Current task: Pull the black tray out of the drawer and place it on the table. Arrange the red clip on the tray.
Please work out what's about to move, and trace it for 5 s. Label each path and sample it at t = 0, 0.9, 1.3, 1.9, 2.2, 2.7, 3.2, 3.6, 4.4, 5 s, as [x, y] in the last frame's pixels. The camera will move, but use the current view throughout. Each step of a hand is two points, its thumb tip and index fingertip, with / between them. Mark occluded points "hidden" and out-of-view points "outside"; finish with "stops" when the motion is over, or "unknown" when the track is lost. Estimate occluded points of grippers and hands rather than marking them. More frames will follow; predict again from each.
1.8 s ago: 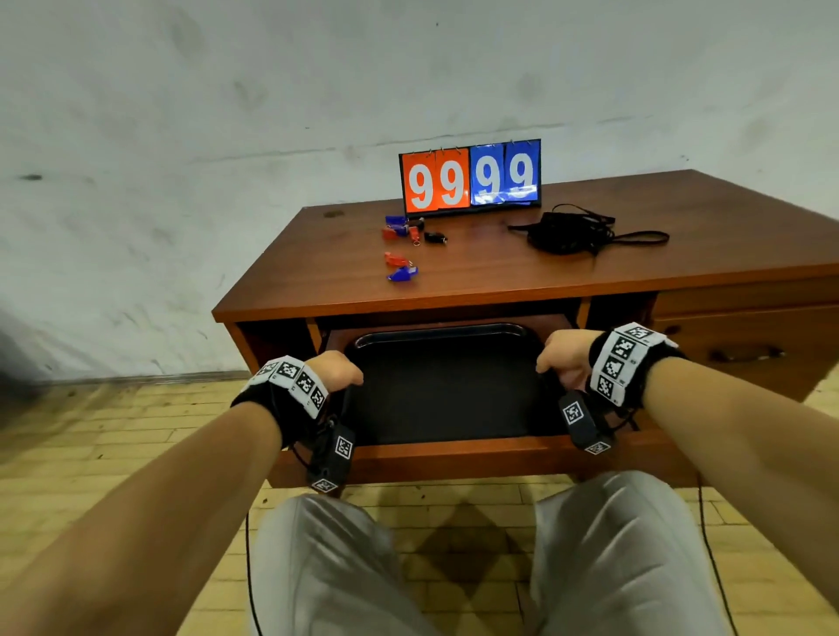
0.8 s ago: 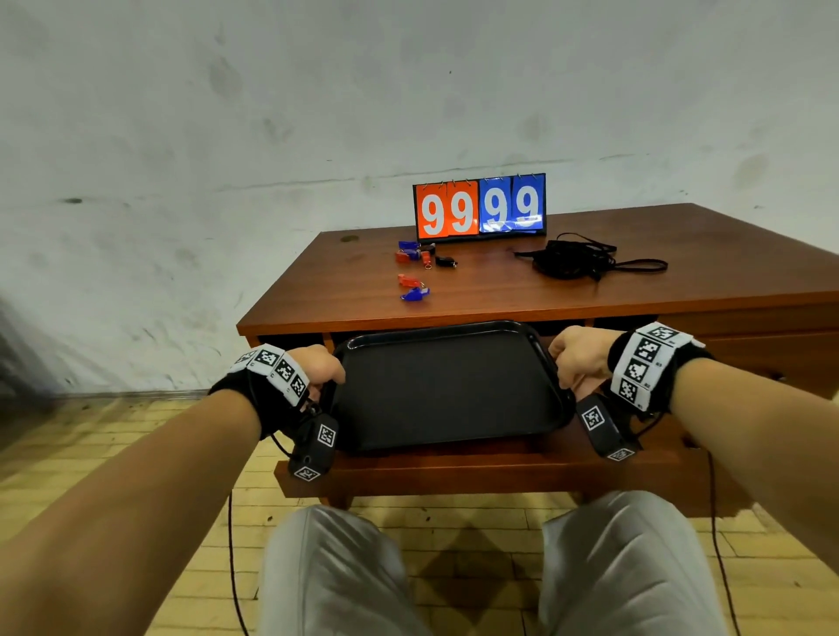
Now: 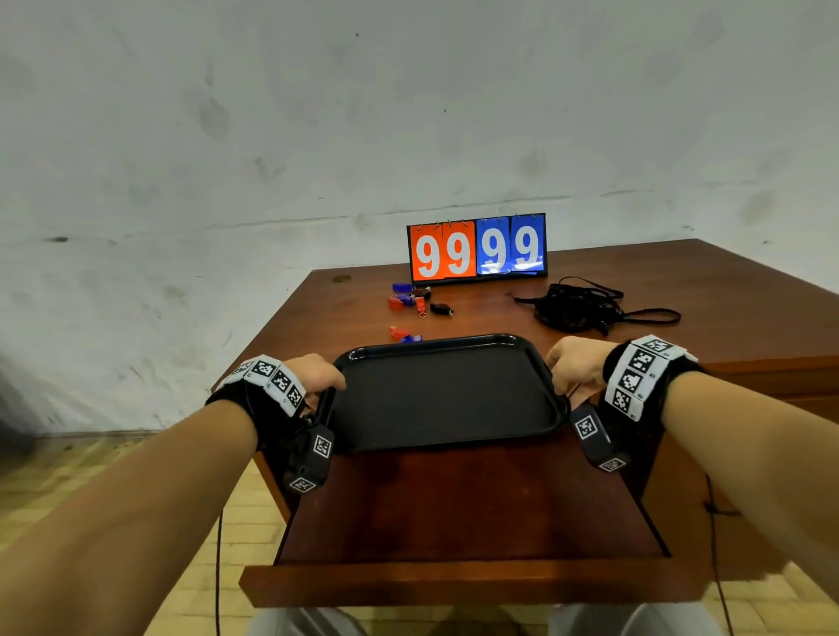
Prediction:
black tray: [446, 392] [443, 341] stops
red whistle clip: [400, 334] [400, 334] [400, 334] [400, 334] [400, 334] [400, 334] [400, 334] [403, 319] [391, 301] [393, 319]
red whistle clip: [421, 306] [421, 306] [421, 306] [421, 306] [421, 306] [423, 302] hidden hidden [415, 281] [418, 294]
left hand: [341, 390]/[329, 396] [370, 341]/[361, 343] [373, 340]/[366, 331] [386, 305]/[390, 304] [396, 293]/[398, 295] [404, 300]/[403, 307] [391, 286]/[397, 287] [389, 285]/[389, 285] [384, 287]/[383, 280] [394, 286]/[395, 286]
right hand: [566, 397]/[548, 394] [518, 335]/[521, 319] [506, 335]/[512, 310] [440, 305]/[437, 282] [431, 289]/[430, 274] [425, 296]/[421, 287] [413, 296]/[412, 293] [409, 300]/[418, 300] [411, 281]/[406, 266] [413, 282]/[406, 280]

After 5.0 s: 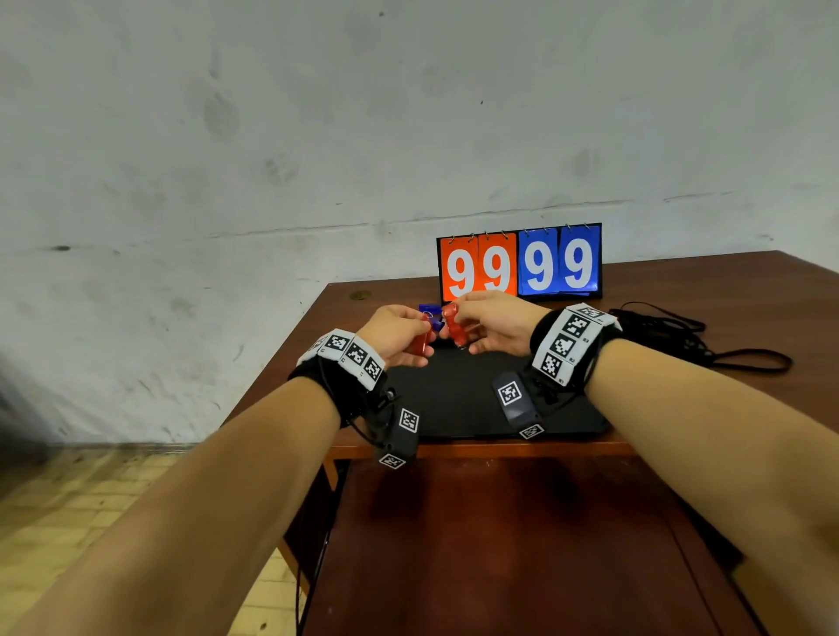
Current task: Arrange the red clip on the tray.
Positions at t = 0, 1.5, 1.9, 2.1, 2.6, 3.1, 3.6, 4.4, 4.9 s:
red whistle clip: [419, 344] [404, 346] [407, 355] [404, 346] [405, 357] stops
red whistle clip: [454, 324] [437, 353] [428, 350] [423, 349] [427, 355] [430, 356] [419, 355] stops
left hand: [429, 324]/[429, 323] [398, 353]/[396, 346] [408, 357]/[401, 353] [406, 348]/[397, 345] [405, 367]/[398, 360] [399, 368]/[404, 352] [401, 361]/[406, 352] [398, 360]/[407, 349] [403, 345]/[404, 337]
right hand: [454, 320]/[443, 315] [431, 348]/[426, 341] [422, 361]/[421, 349] [419, 359]/[418, 346] [424, 362]/[420, 346] [432, 366]/[430, 340] [421, 365]/[422, 341] [416, 359]/[412, 345] [419, 351]/[413, 336]

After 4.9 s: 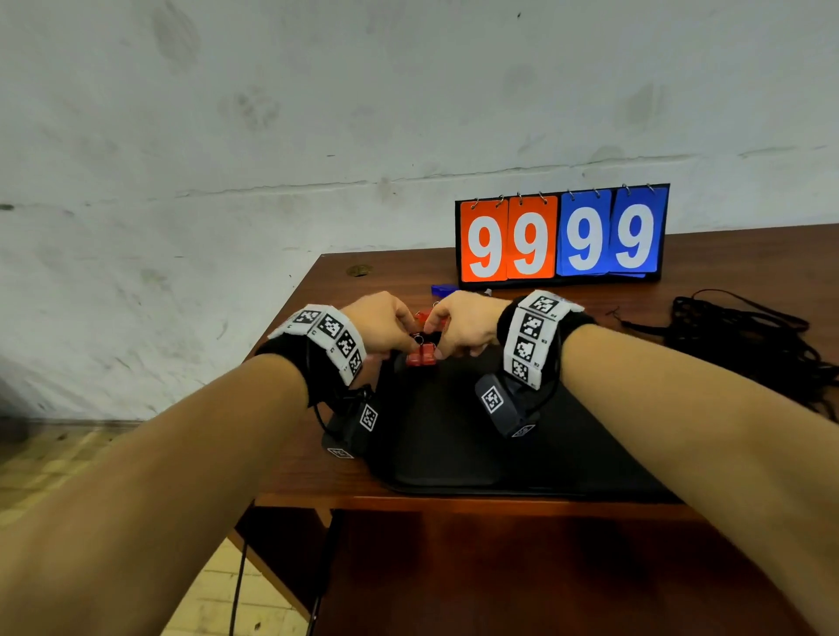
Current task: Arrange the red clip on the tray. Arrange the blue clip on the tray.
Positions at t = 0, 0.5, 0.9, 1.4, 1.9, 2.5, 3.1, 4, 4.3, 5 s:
red whistle clip: [422, 319] [422, 319] [441, 312] [400, 292] [417, 293] [472, 319] [483, 321] [453, 340] [452, 340] [448, 350]
blue whistle clip: hidden [475, 326] [475, 325] [472, 312] [468, 296] [495, 330] [494, 325] [483, 341] [477, 344] [471, 351]
left hand: [416, 346]/[416, 334] [422, 319]/[425, 316] [432, 325]/[446, 325] [405, 306]/[411, 297] [419, 310]/[415, 291] [499, 296]/[489, 300] [483, 325]/[481, 307] [455, 345]/[456, 330] [456, 350]/[457, 330] [450, 366]/[451, 343]
right hand: [436, 355]/[427, 333] [488, 306]/[477, 300] [474, 313]/[465, 316] [491, 330]/[473, 326] [481, 301]/[470, 282] [491, 323]/[481, 306] [498, 329]/[489, 306] [488, 347]/[474, 333] [481, 350]/[469, 336] [476, 364]/[464, 341]

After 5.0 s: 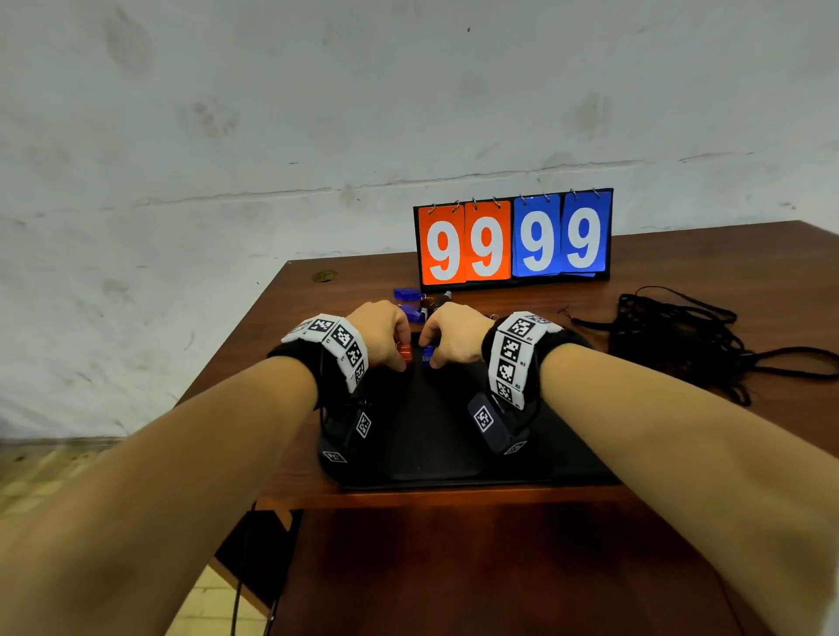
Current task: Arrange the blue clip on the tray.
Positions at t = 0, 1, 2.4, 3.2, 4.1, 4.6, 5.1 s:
blue whistle clip: [413, 315] [413, 315] [413, 315] [373, 331] [354, 332] [379, 294] [421, 294]
blue whistle clip: [406, 295] [406, 295] [406, 295] [396, 300] [391, 298] [420, 269] [458, 293]
left hand: [406, 367]/[407, 345] [397, 366]/[401, 345] [396, 325]/[416, 306] [364, 324]/[366, 322] [369, 320]/[378, 320] [385, 299]/[385, 279] [434, 312]/[429, 287]
right hand: [431, 363]/[421, 341] [413, 364]/[407, 342] [432, 295]/[414, 300] [404, 298]/[409, 298] [399, 301]/[391, 303] [408, 281]/[416, 256] [439, 299]/[445, 285]

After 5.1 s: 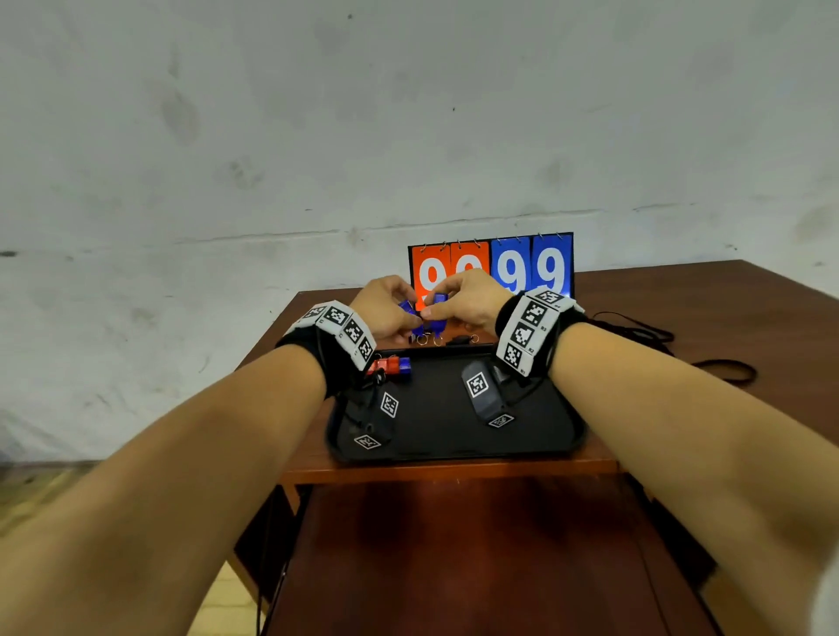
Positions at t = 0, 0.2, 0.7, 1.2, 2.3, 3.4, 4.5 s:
blue whistle clip: [409, 312] [419, 312] [422, 331] [424, 348] [425, 361] [417, 363] [413, 367]
blue whistle clip: [438, 312] [448, 310] [446, 331] [441, 349] [438, 363] [428, 363] [425, 366]
left hand: [418, 325]/[415, 306] [426, 326]/[425, 314] [413, 325]/[425, 322] [425, 352]/[430, 337] [427, 371]/[425, 354] [417, 374]/[421, 354] [410, 326]/[417, 327]
right hand: [421, 314]/[427, 305] [440, 324]/[439, 314] [449, 318]/[441, 320] [442, 354]/[433, 336] [441, 367]/[439, 348] [430, 368]/[427, 353] [464, 320]/[448, 311]

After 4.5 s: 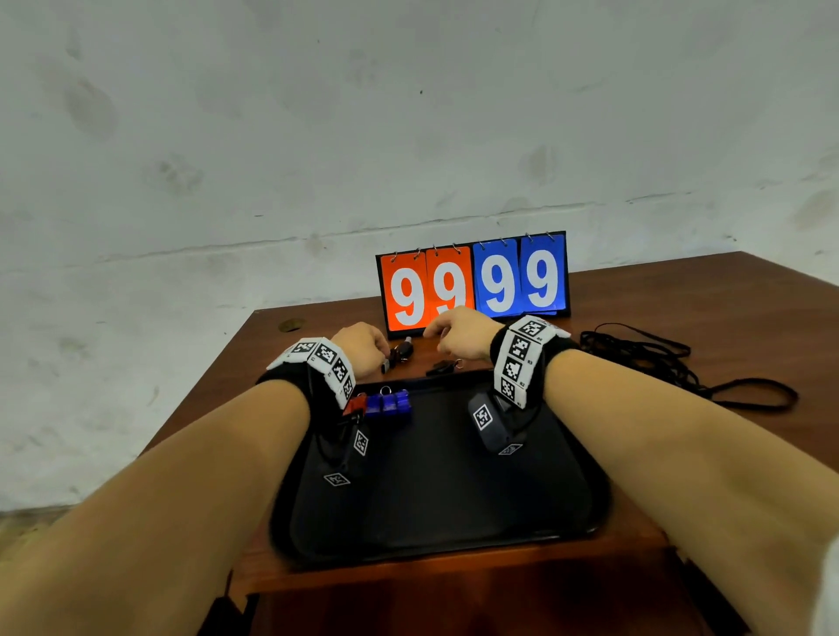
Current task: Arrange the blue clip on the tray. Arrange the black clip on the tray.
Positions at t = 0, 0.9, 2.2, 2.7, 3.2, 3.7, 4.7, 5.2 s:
black whistle clip: [443, 367] [433, 371] [447, 382] [461, 384] [460, 387] [455, 371] [439, 373] [440, 399]
black whistle clip: [391, 359] hidden [425, 373] [447, 381] [447, 389] [422, 371] [420, 380] [422, 391]
left hand: [381, 356]/[390, 357] [392, 367]/[391, 369] [421, 363]/[429, 358] [441, 384]/[451, 368] [442, 390]/[453, 375] [436, 385]/[438, 364] [427, 397]/[424, 382] [427, 409]/[426, 387]
right hand: [446, 347]/[426, 336] [436, 369]/[423, 357] [442, 372]/[442, 364] [460, 380]/[456, 366] [460, 380]/[451, 363] [448, 383]/[448, 359] [429, 379]/[429, 372] [443, 408]/[437, 393]

